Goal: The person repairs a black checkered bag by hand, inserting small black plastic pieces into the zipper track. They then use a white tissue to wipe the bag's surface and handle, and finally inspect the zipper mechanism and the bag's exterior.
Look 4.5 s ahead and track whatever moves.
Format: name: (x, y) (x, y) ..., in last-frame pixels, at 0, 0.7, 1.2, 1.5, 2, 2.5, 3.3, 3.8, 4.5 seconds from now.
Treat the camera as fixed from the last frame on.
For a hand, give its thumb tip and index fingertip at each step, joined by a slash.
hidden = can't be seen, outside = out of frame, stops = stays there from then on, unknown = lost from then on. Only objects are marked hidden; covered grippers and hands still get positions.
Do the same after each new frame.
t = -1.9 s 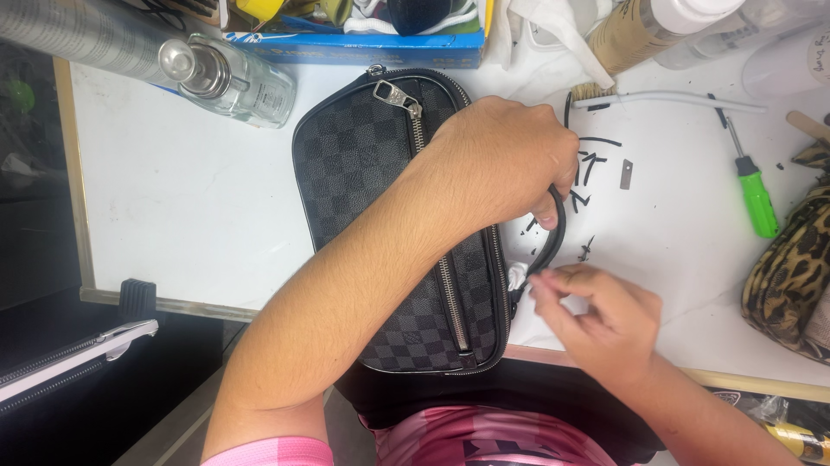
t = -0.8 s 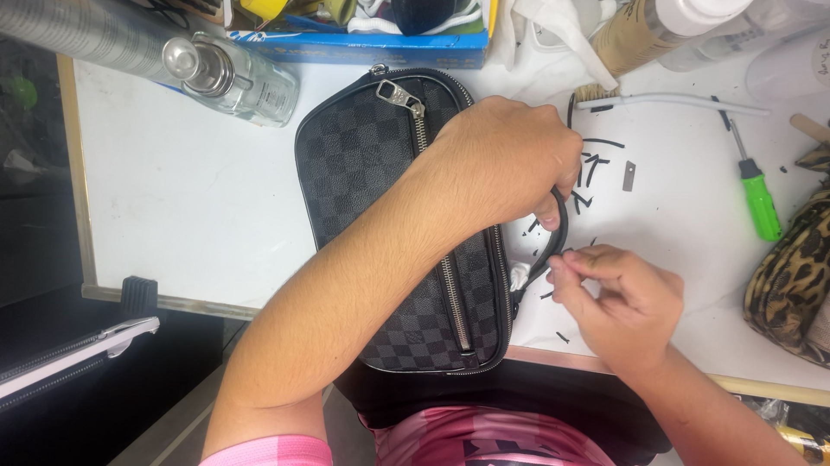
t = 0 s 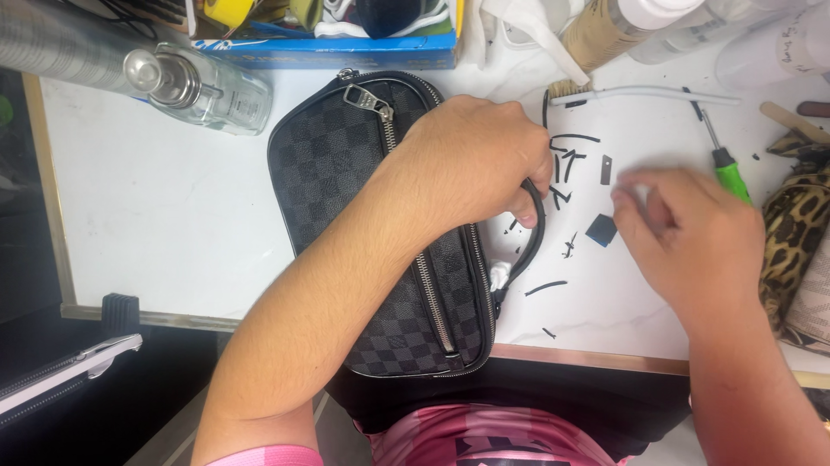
small metal razor blade: (606, 170) (603, 168) (595, 166) (597, 165) (607, 167) (583, 207) (545, 270) (537, 275) (543, 269)
left hand: (528, 223)/(547, 187) (526, 223)/(539, 192) (518, 205)/(546, 189) (510, 177)/(577, 143) (543, 119)/(586, 96) (529, 237)/(555, 206) (540, 236)/(553, 202) stops
right hand: (618, 198)/(629, 178) (605, 194)/(602, 156) (605, 182)/(613, 152) (600, 178)/(612, 153) (608, 172)/(616, 163) (629, 220)/(624, 203) (553, 286)/(563, 267) (546, 287)/(555, 274) (549, 281)/(561, 268)

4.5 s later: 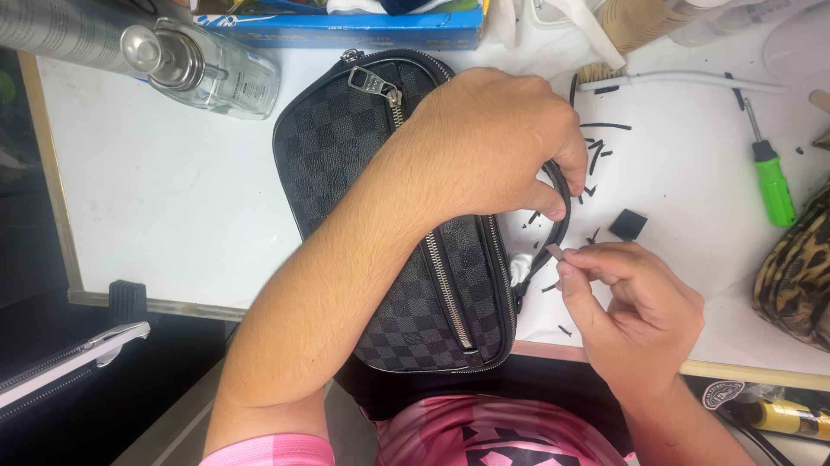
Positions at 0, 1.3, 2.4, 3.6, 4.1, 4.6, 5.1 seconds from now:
small metal razor blade: (556, 254) (541, 264) stops
right hand: (563, 266)/(576, 252) (550, 277)/(560, 263) (547, 274)/(560, 262) (544, 277)/(556, 265) (545, 277)/(558, 265) (548, 274)/(558, 262) (544, 280)/(553, 267)

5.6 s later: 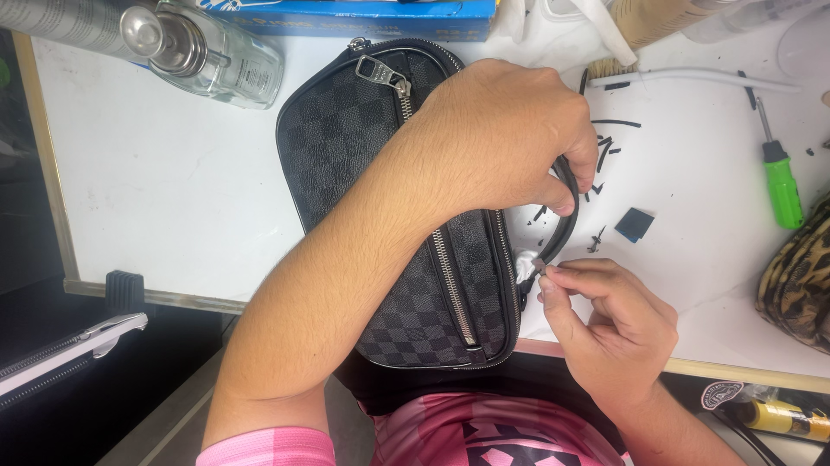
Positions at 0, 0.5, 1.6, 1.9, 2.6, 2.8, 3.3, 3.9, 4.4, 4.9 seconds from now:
small metal razor blade: (541, 267) (540, 268) (564, 255) (557, 259) (545, 267) (544, 266) (546, 265) (540, 267) (549, 262) (540, 266)
right hand: (546, 281)/(557, 274) (547, 282)/(556, 275) (573, 273)/(588, 243) (567, 272)/(576, 258) (554, 280)/(565, 266) (552, 278)/(564, 265) (552, 278)/(564, 268) (548, 282)/(558, 268) (555, 276)/(567, 260) (549, 279)/(559, 265)

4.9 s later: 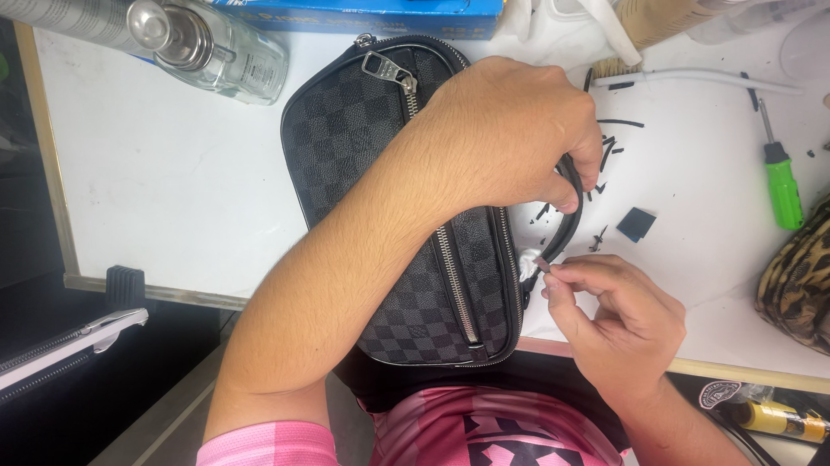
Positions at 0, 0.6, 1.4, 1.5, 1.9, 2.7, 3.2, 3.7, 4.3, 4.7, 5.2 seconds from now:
black checkered bag: (401, 201) (402, 202) (400, 203) (400, 202) (401, 203) (404, 216) (405, 228) (405, 228) stops
small metal razor blade: (543, 264) (559, 257) (547, 274) (552, 270) (601, 242) (597, 215) (611, 229) (583, 204) (557, 194) (556, 202) (565, 209)
left hand: (569, 204)/(587, 174) (565, 205)/(586, 175) (569, 206)/(588, 174) (569, 208)/(588, 174) (566, 196)/(592, 176) (532, 189)/(516, 198) (536, 126)/(553, 118) (529, 96)/(513, 102) (527, 107)/(522, 111) (532, 101)/(524, 109) (533, 98)/(526, 106)
right hand: (552, 278)/(564, 264) (565, 267)/(580, 259) (566, 270)/(576, 271) (567, 268)/(574, 269) (607, 239)/(620, 241) (619, 219)/(619, 203) (636, 226)/(639, 219) (607, 210)/(603, 197) (583, 198)/(575, 184) (578, 210)/(570, 193) (583, 208)/(577, 196)

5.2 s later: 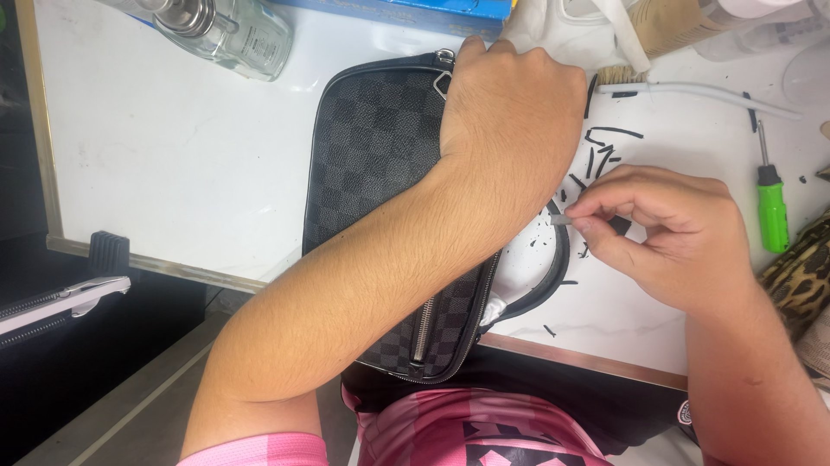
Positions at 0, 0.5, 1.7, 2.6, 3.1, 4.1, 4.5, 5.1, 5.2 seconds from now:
small metal razor blade: (562, 220) (561, 218) (569, 229) (565, 227) (566, 240) (568, 261) (567, 282) (561, 288) (565, 281)
right hand: (579, 221)/(575, 209) (581, 222)/(578, 210) (587, 231)/(586, 219) (585, 234)/(589, 219) (583, 244)/(583, 231) (583, 267)/(587, 256) (578, 291)/(585, 281) stops

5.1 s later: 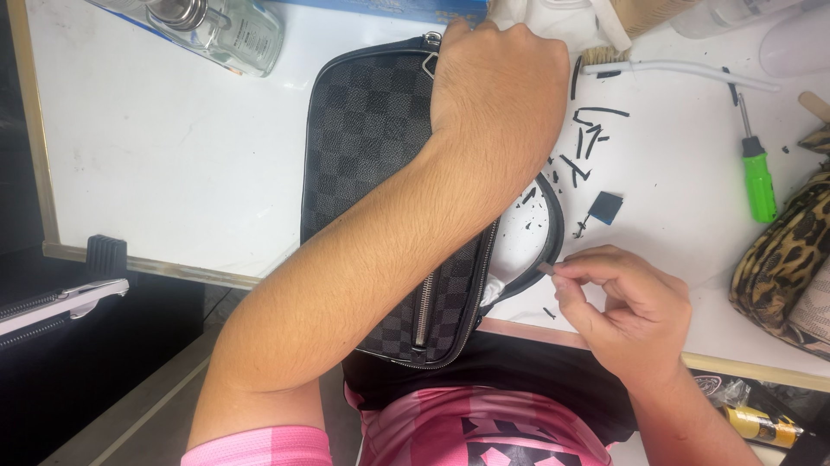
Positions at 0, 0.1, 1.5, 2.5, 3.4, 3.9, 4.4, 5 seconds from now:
small metal razor blade: (547, 268) (551, 262) (554, 266) (547, 271) (608, 220) stops
small black square pad: (604, 207) (604, 207) (604, 207) (604, 207) (604, 207) (608, 185) (548, 273) hidden
left hand: (524, 85)/(513, 97) (523, 88)/(511, 98) (525, 86)/(517, 93) (525, 84)/(517, 91) (525, 80)/(516, 85) (531, 73)/(522, 79) (530, 71)/(519, 82) (526, 83)/(517, 91)
right hand: (561, 278)/(565, 265) (563, 273)/(570, 262) (563, 276)/(573, 268) (555, 281)/(565, 271) (621, 233)/(627, 220) (600, 202)/(602, 187) (556, 265)/(556, 257) (567, 260)/(573, 266)

